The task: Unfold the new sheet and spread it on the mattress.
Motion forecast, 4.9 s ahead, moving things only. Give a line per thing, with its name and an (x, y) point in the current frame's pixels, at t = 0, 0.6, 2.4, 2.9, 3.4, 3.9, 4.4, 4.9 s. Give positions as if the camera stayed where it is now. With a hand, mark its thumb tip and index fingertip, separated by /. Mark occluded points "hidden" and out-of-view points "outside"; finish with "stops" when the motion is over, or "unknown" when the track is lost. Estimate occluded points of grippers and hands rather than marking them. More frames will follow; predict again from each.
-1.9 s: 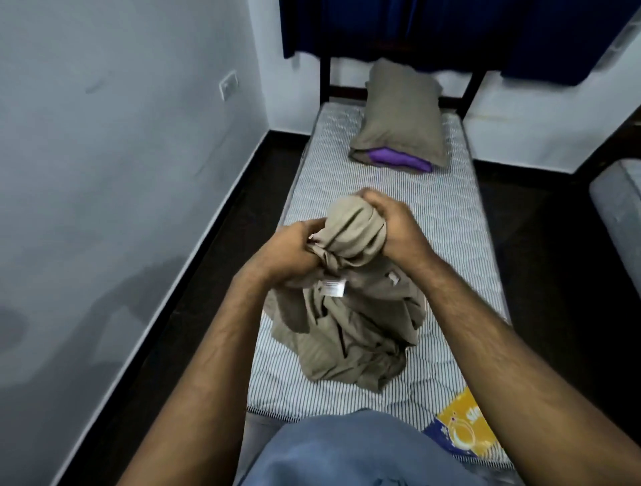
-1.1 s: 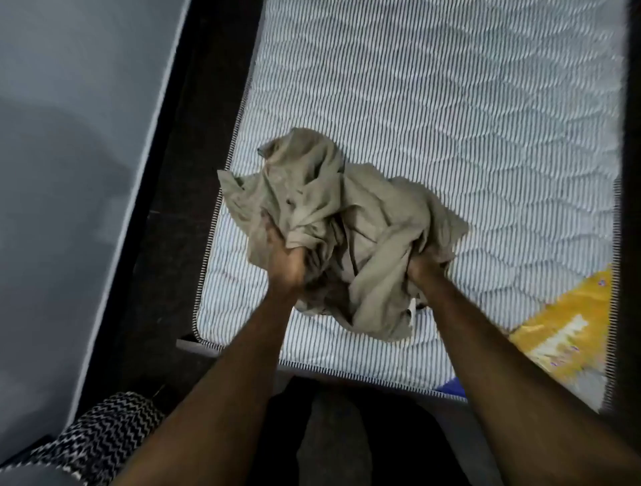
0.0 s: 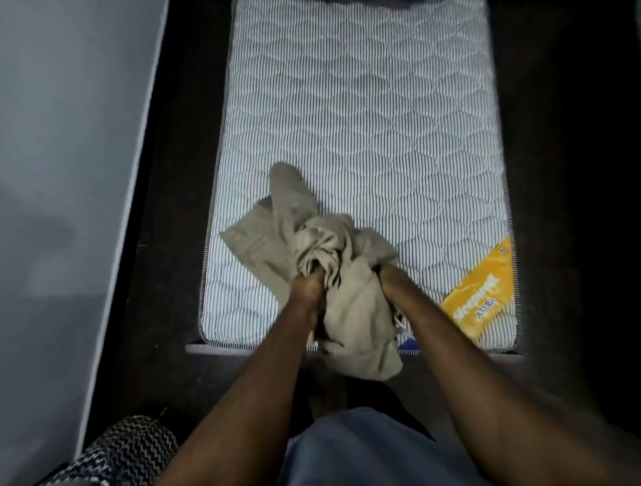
olive-beige bed sheet: (329, 273) outside hidden (328, 210) (341, 236) (338, 225) (344, 182) (451, 176)

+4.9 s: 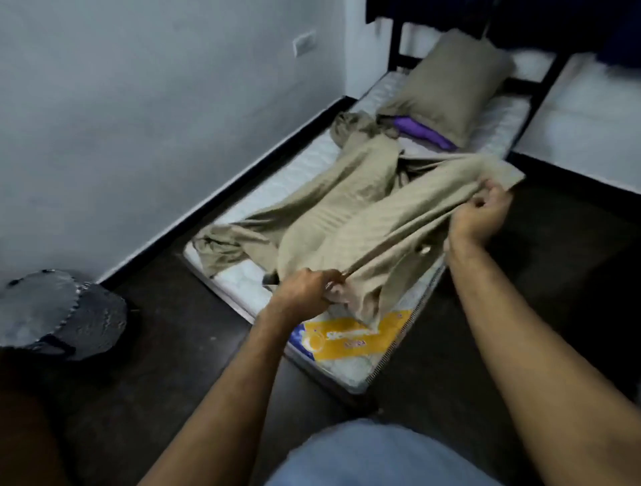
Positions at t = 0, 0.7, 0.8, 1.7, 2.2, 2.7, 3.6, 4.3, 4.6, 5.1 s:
olive-beige bed sheet: (356, 215) (361, 265) (364, 270) (351, 248) (351, 248) (364, 277) (369, 268) (359, 272) (362, 272) (355, 267)
left hand: (335, 295)/(341, 277) (426, 386)/(396, 406) (432, 401)/(402, 423) (460, 290)/(457, 307) (465, 274)/(461, 284) (407, 284)/(385, 289) (396, 278)/(387, 279) (389, 291)/(384, 287) (378, 325)/(369, 322) (350, 319)/(343, 321)
right hand: (474, 200)/(474, 188) (531, 349)/(521, 347) (535, 368)/(525, 367) (489, 266)/(488, 267) (463, 248)/(459, 250) (428, 267)/(415, 263) (445, 271)/(446, 266) (402, 285)/(394, 277) (390, 296)/(382, 287) (372, 287)/(373, 287)

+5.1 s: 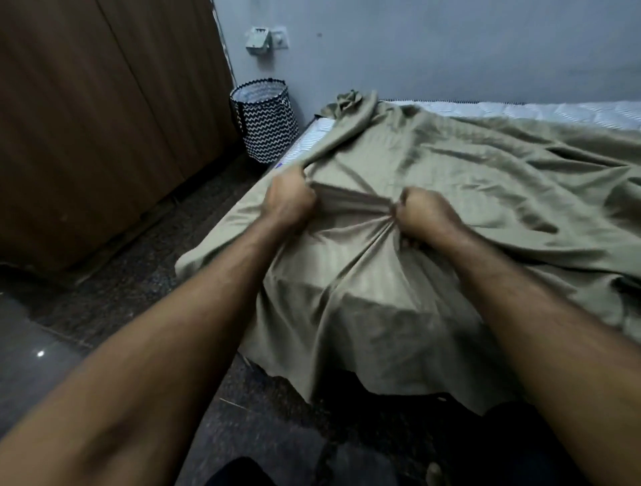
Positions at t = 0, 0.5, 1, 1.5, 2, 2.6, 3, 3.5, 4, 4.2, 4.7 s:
olive-beige bed sheet: (431, 210) (425, 225) (393, 217) (371, 226) (351, 238) (362, 252) (375, 241) (378, 227) (384, 228) (376, 235) (383, 238)
left hand: (307, 183)/(304, 183) (293, 241)/(284, 234) (208, 215)/(207, 211) (246, 261)/(239, 248) (270, 319)/(226, 296) (255, 277)/(230, 249) (265, 268)/(234, 230) (230, 225)/(231, 229) (204, 254)/(215, 239) (235, 286)/(224, 263) (318, 354)/(308, 346)
right hand: (392, 203)/(397, 212) (320, 279)/(320, 254) (275, 362)/(284, 357) (281, 316)/(278, 270) (308, 339)/(309, 339) (267, 248)/(266, 215) (277, 198)/(288, 203) (283, 213)/(292, 203) (315, 253)/(335, 238) (310, 316)/(305, 287) (363, 351)/(377, 352)

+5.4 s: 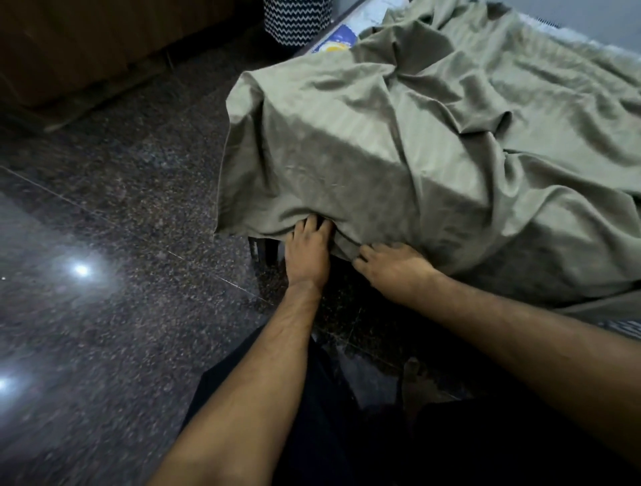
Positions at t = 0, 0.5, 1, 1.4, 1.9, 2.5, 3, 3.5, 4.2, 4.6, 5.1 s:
olive-beige bed sheet: (441, 145) (434, 148) (420, 150) (426, 141) (436, 151) (472, 143) (468, 142) (468, 151) (467, 145) (490, 143) (516, 129)
left hand: (323, 243)/(326, 233) (326, 248)/(317, 242) (317, 232)/(317, 224) (324, 227)/(321, 221) (319, 208)/(304, 206) (418, 286)/(413, 268) (409, 286)/(413, 254) (421, 284)/(410, 254) (421, 257)/(410, 259) (424, 255)/(414, 251) (497, 187)/(508, 163)
right hand: (361, 267)/(352, 256) (361, 268)/(345, 250) (336, 277)/(339, 235) (335, 225)/(337, 221) (355, 256)/(352, 228) (493, 328)/(478, 297) (483, 302)/(477, 301) (466, 311)/(456, 296) (420, 282)/(436, 269) (438, 290)/(448, 283) (556, 163)/(567, 151)

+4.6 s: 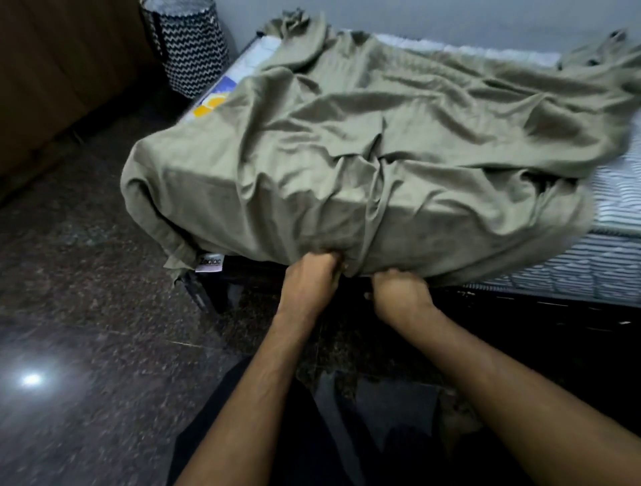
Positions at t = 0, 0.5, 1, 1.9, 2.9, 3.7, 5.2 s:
olive-beige bed sheet: (371, 150) (377, 137) (375, 140) (367, 141) (421, 131) stops
left hand: (343, 262)/(336, 261) (368, 190)/(373, 167) (368, 144)/(351, 147) (361, 134)/(336, 135) unknown
right hand: (367, 290)/(376, 280) (412, 158)/(419, 146) (475, 165)/(492, 165) (386, 144)/(403, 132) outside outside outside

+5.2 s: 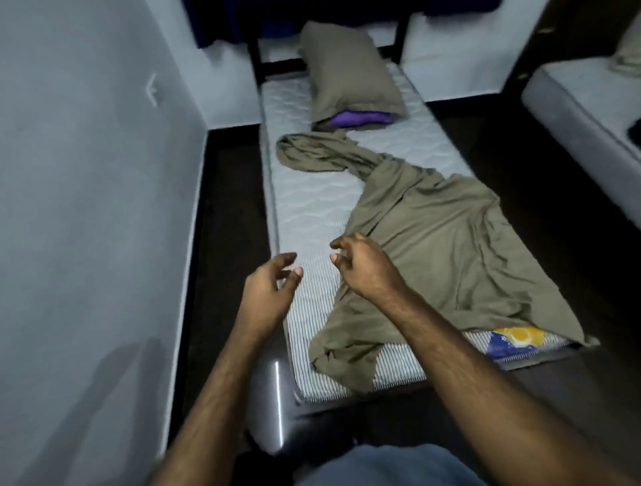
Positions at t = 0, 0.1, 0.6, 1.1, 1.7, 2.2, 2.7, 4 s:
olive-beige bed sheet: (436, 246) (436, 246) (436, 246) (436, 246) (428, 268) (428, 259) (402, 276) (383, 273)
left hand: (300, 270)/(296, 257) (306, 259)/(307, 245) (282, 280)/(291, 271) (282, 316)/(294, 297) (342, 305)/(348, 286) (333, 320)/(348, 315) (290, 325)/(298, 323) (286, 362)/(303, 358)
right hand: (333, 255)/(333, 246) (340, 250)/(341, 243) (302, 309)/(310, 301) (291, 323)/(304, 323) (332, 316)/(354, 314) (343, 331)/(350, 332) (318, 360)/(327, 360) (328, 364)/(343, 374)

